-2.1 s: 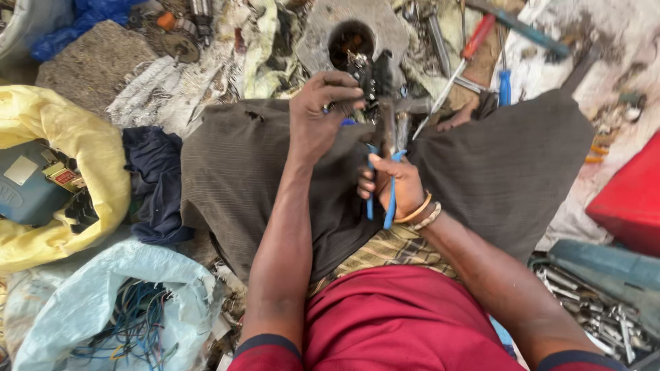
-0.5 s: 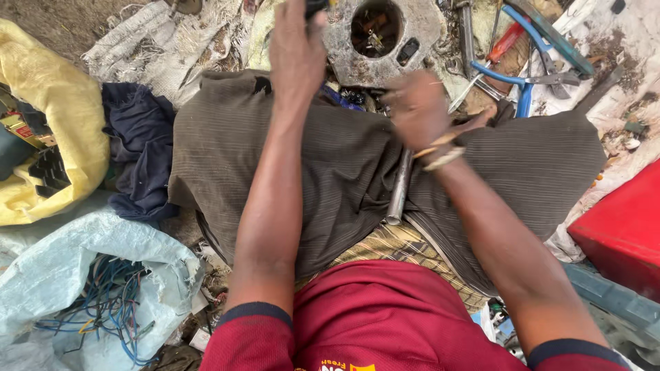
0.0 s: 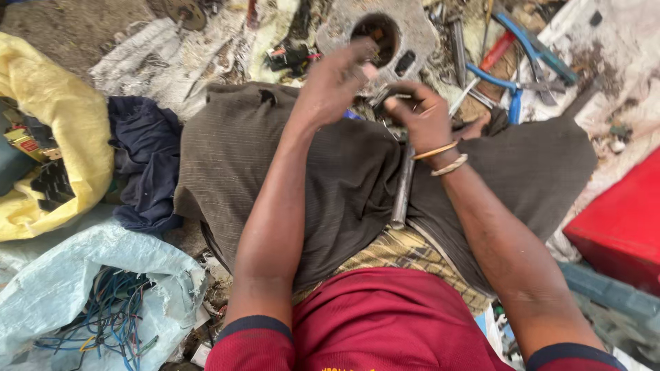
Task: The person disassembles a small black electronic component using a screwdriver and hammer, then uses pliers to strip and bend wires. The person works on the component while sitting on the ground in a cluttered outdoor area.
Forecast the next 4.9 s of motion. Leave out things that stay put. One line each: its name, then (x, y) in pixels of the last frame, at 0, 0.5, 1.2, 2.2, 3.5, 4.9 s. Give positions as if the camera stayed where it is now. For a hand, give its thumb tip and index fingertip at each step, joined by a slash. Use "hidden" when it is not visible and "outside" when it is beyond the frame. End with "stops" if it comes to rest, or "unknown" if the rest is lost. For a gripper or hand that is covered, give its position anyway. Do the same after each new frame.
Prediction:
steel-handled hammer: (405, 173) (405, 173) (405, 173) (429, 144) (416, 108) (441, 106)
small electrical component with copper coil: (386, 98) (412, 88) (415, 94) (382, 76) stops
left hand: (367, 73)/(368, 45) (402, 100)/(411, 76) (411, 103)/(417, 90) (372, 80)/(375, 69) stops
right hand: (389, 107)/(392, 91) (423, 90)/(420, 79) (425, 96)/(416, 83) (423, 123)/(415, 128) (408, 131)/(433, 92) (426, 139)/(455, 99)

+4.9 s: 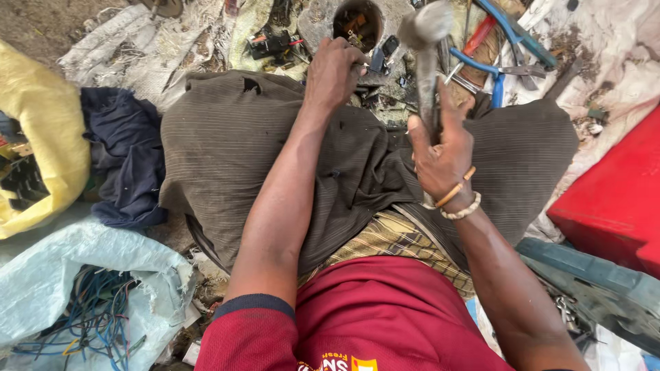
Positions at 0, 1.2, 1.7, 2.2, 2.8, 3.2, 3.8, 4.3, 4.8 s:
steel-handled hammer: (427, 93) (409, 111) (390, 153) (384, 146) (394, 161) stops
small electrical component with copper coil: (369, 64) (368, 55) (351, 23) (339, 8) hidden hidden (311, 19) (316, 19) (358, 25)
small black and silver switch fragment: hidden hidden hidden hidden hidden hidden hidden (351, 29) (381, 36)
left hand: (358, 67)/(363, 62) (356, 65)/(358, 55) (343, 28)/(339, 19) (322, 14)/(324, 5) (326, 15)/(328, 9) (321, 16)/(322, 7) (295, 19)/(295, 4) (295, 12)/(303, 10) (344, 21)/(354, 11)
right hand: (413, 126)/(441, 85) (396, 125)/(423, 94) (384, 149)/(379, 145) (353, 179)/(339, 168) (369, 109)/(387, 113) (400, 64)/(406, 71) (361, 41)/(359, 41) (356, 35)/(373, 14) (399, 27)/(388, 30)

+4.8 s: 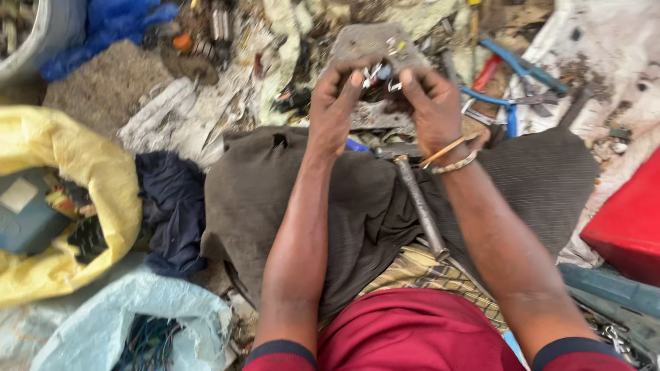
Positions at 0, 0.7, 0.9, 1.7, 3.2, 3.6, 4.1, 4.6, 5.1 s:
steel-handled hammer: (417, 196) (417, 196) (417, 196) (417, 196) (415, 185) (421, 164) (424, 135) (422, 138) (417, 137)
small electrical component with copper coil: (371, 78) (387, 113) (391, 116) (412, 127) (360, 114) (360, 119) (363, 121) stops
small black and silver switch fragment: (393, 85) (405, 92) stops
left hand: (359, 77)/(367, 67) (380, 101)/(377, 96) (384, 105)/(380, 83) (360, 86)/(340, 54) (355, 120)/(355, 115) (357, 124)/(353, 124) (353, 129)/(351, 132) (358, 127)/(354, 129) (362, 124)/(356, 126)
right hand: (409, 77)/(399, 79) (403, 125)/(399, 113) (406, 125)/(404, 111) (423, 136)/(416, 127) (407, 184)/(403, 183) (411, 191)/(425, 153) (416, 170)/(441, 131) (412, 168)/(441, 131) (409, 165)/(437, 127)

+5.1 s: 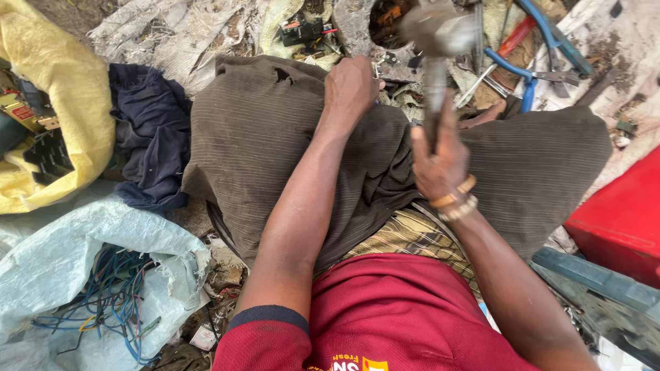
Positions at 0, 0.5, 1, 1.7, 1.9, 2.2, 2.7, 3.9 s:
steel-handled hammer: (434, 95) (418, 102) (417, 103) (448, 91) (422, 99) (421, 107) (415, 143) (420, 173)
small electrical component with copper coil: (376, 72) (375, 73) (375, 75) (374, 73) (373, 72) (372, 69) (375, 54) (436, 113)
left hand: (371, 77)/(364, 79) (382, 79)/(362, 75) (379, 77)/(360, 74) (374, 76)/(359, 74) (371, 80)/(357, 74) (369, 73)/(359, 70) (377, 67)/(369, 57) (420, 121)/(422, 107)
right hand: (417, 126)/(456, 88) (404, 128)/(433, 86) (404, 126)/(431, 90) (428, 130)/(465, 93) (410, 124)/(429, 90) (405, 129)/(432, 95) (412, 144)/(418, 129) (449, 124)/(465, 102)

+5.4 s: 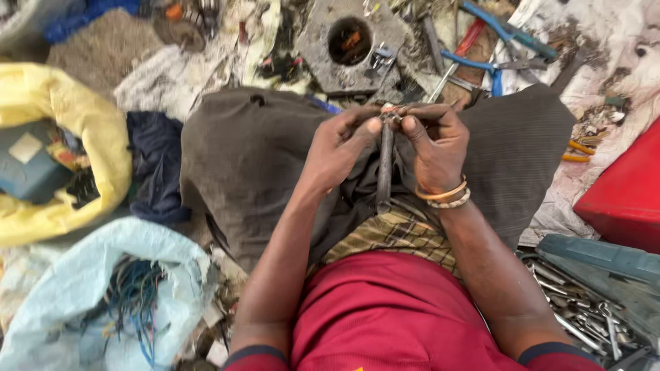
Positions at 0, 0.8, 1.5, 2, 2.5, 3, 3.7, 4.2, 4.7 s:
small electrical component with copper coil: (390, 115) (394, 125) (394, 121) (392, 130) (396, 146) (377, 144) (378, 154) (379, 142) (390, 149)
metal terminal with twisted copper wire: hidden hidden hidden hidden hidden (392, 149) (396, 146) (397, 172) (409, 132)
left hand: (376, 126)/(377, 114) (409, 148)/(387, 110) (380, 138)/(384, 107) (383, 142)/(382, 123) (396, 155)/(390, 135) (363, 131)/(371, 150) (376, 160)/(366, 155) (381, 143)/(373, 135) (380, 145)/(388, 154)
right hand: (406, 122)/(412, 115) (411, 124)/(410, 118) (410, 132)/(411, 122) (402, 151)/(397, 146) (413, 148)/(410, 148) (385, 153)/(400, 148) (412, 141)/(404, 148) (412, 167)/(399, 171) (429, 140)/(414, 120)

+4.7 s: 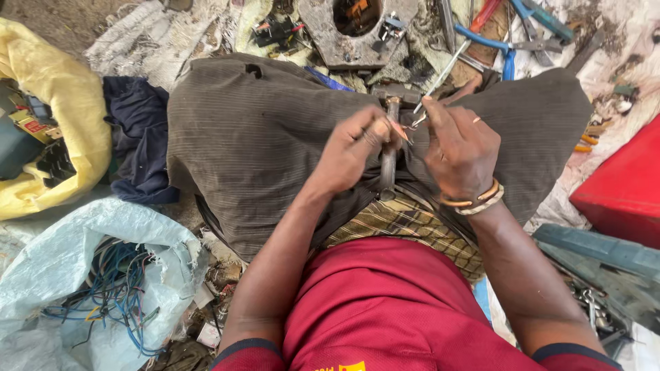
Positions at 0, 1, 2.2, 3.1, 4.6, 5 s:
small electrical component with copper coil: (399, 131) (390, 128) (386, 128) (388, 147) (361, 96) (341, 81)
left hand: (389, 126)/(396, 136) (381, 121)/(380, 141) (378, 121)/(383, 125) (396, 156)/(381, 147) (355, 90)/(366, 86) (341, 91)/(346, 72)
right hand: (439, 123)/(427, 100) (440, 111)/(437, 107) (397, 150)/(401, 116) (414, 136)/(407, 143) (449, 43)/(439, 40) outside

